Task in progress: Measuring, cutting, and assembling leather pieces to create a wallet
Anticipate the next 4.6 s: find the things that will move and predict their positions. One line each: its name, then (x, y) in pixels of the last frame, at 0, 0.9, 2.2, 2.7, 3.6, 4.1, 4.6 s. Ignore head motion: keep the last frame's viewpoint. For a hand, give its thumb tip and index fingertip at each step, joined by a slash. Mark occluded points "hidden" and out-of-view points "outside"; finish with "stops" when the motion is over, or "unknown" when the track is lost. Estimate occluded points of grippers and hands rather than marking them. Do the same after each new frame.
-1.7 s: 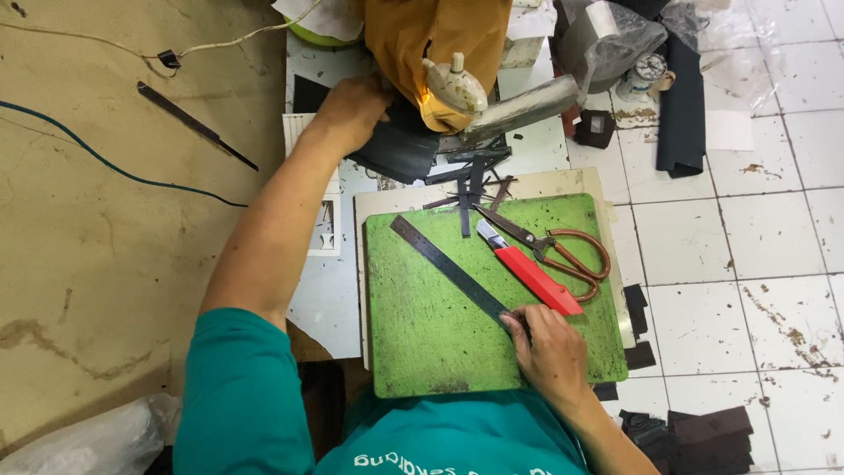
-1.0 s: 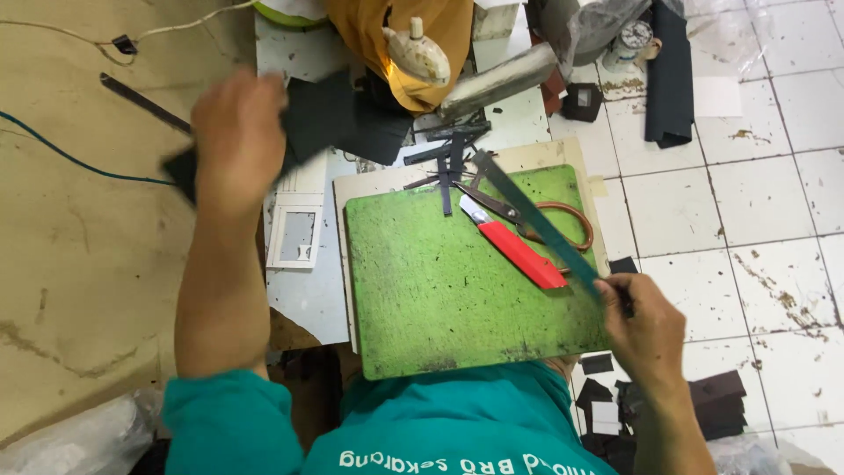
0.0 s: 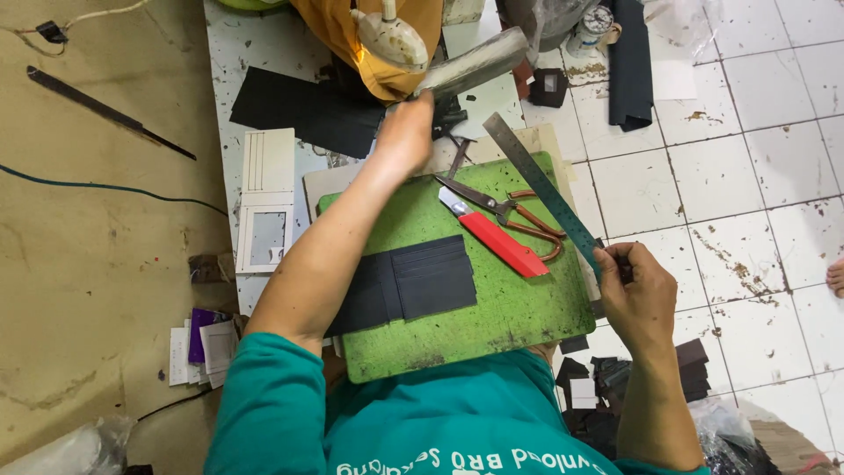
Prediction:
steel ruler: (546, 193) (520, 177) (415, 168) stops
bunch of leather offcut strips: (444, 121) (428, 119) (408, 133) stops
white card wallet template: (266, 199) (266, 199) (266, 199) (254, 189) (159, 290) (257, 324) (511, 300)
left hand: (425, 135)/(427, 108) (405, 150)/(400, 147) (334, 273)/(320, 256) (276, 263)/(269, 250) (139, 396)/(135, 384) (182, 431)/(163, 403) (426, 349)/(432, 336)
right hand: (601, 249)/(604, 259) (575, 231)/(584, 234) (475, 229)/(478, 192) (470, 233)/(473, 191) (270, 194)/(270, 181) (338, 160)/(330, 157) (592, 281)/(588, 279)

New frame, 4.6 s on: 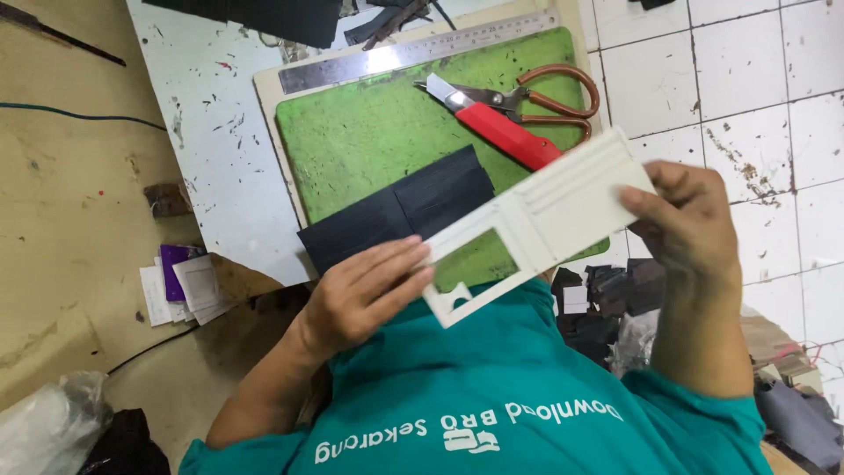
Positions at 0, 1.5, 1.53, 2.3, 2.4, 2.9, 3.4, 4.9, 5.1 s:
white card wallet template: (527, 224) (441, 234) (440, 233) (428, 218) (429, 217) (432, 214) (435, 217) (426, 226) (426, 227)
left hand: (426, 285)/(432, 272) (396, 292)/(370, 225) (393, 290)/(368, 226) (373, 272)/(355, 219) (375, 272)/(355, 219) (374, 273)/(357, 220) (376, 275)/(360, 223) (372, 276)/(357, 244) (372, 276)/(356, 244)
right hand: (623, 195)/(618, 193) (524, 237)/(537, 190) (522, 236)/(537, 190) (507, 222)/(514, 191) (507, 222)/(516, 190) (505, 218)/(513, 188) (508, 221)/(514, 190) (494, 232)/(509, 195) (494, 232)/(508, 195)

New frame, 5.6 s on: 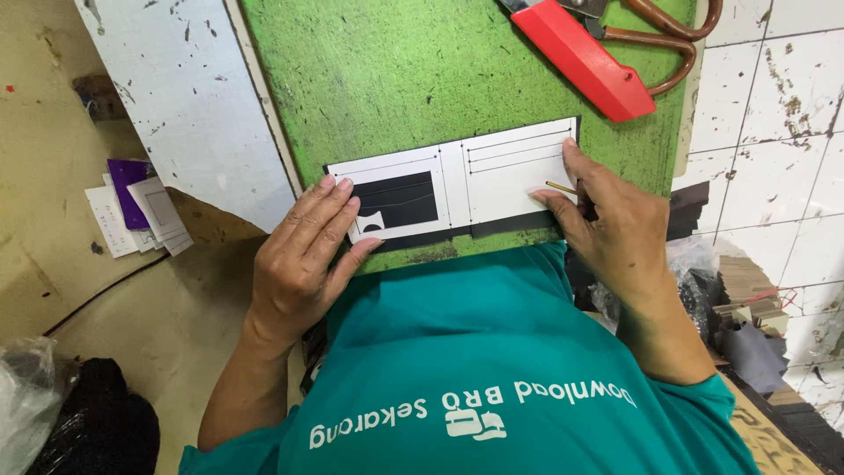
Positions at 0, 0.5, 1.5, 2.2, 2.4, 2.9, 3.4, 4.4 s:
white card wallet template: (455, 183) (458, 182) (464, 183) (467, 185) (467, 185) (454, 190) (454, 173) (437, 195)
thin gold marking pen: (563, 187) (568, 190) (558, 195) (566, 192) (566, 193) (579, 156) (314, 272) (300, 200)
left hand: (378, 237)/(361, 203) (410, 220)/(390, 176) (460, 218)/(450, 180) (455, 219)/(447, 180) (451, 217)/(448, 181) (440, 218)/(452, 180) (453, 226)/(471, 193) (430, 224)/(438, 192)
right hand: (537, 193)/(567, 146) (542, 193)/(573, 147) (546, 197)/(568, 153) (553, 196)/(574, 154) (552, 197)/(572, 155) (586, 149)/(578, 170) (319, 272)/(319, 263) (293, 208)/(295, 201)

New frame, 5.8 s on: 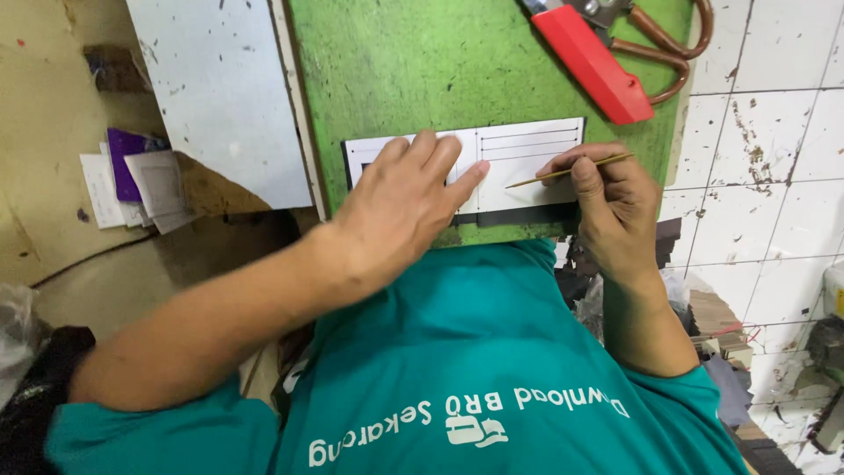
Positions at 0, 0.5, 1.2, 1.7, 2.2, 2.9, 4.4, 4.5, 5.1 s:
thin gold marking pen: (567, 170) (422, 251) hidden hidden hidden hidden (516, 216) (506, 214) (545, 212)
left hand: (413, 197)/(484, 161) (438, 200)/(488, 166) (463, 189)/(486, 159) (475, 184)/(477, 159) (482, 179)/(465, 161) (484, 185)/(456, 170) (446, 196)/(495, 178) (450, 197)/(498, 180) (458, 196)/(515, 178)
right hand: (581, 159)/(560, 167) (451, 275)/(433, 263) (373, 289)/(361, 274) (398, 258)/(397, 258) (413, 239)/(409, 240) (420, 239)/(416, 241) (544, 226)/(529, 223) (536, 229)/(517, 226) (569, 223)/(556, 221)

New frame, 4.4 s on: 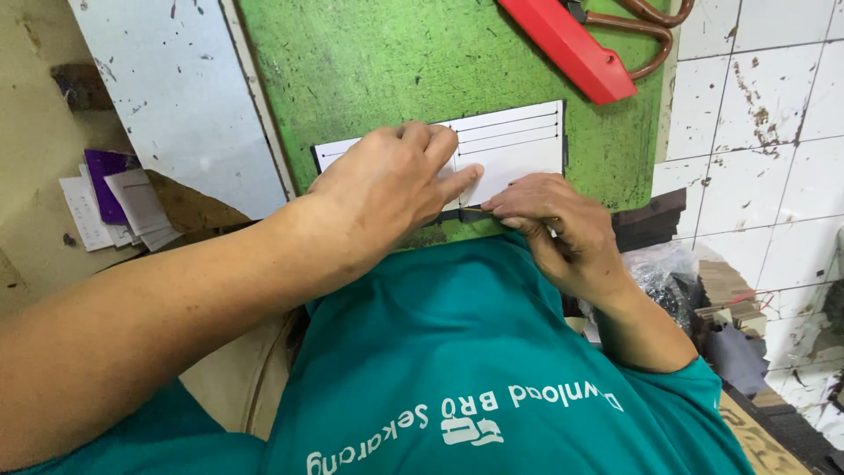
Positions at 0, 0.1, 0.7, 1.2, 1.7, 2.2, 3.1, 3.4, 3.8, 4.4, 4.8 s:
thin gold marking pen: (485, 208) (476, 207) (517, 202) (612, 193) (635, 185) (663, 145) (597, 117) (597, 156) (596, 187) (594, 193) (602, 188)
left hand: (419, 191)/(469, 168) (424, 191)/(473, 169) (430, 190)/(489, 166) (449, 173)/(527, 165) (458, 164)/(545, 161) (479, 166)/(555, 161) (464, 165)/(550, 161) stops
right hand: (515, 217)/(500, 215) (507, 220)/(488, 218) (542, 211)/(530, 209) (614, 196)/(602, 187) (629, 187)/(632, 182) (656, 137)/(643, 135) (611, 156)/(594, 149) (616, 195)/(597, 185) (610, 222)/(601, 215) (602, 227)/(591, 222) (623, 217)/(603, 214)

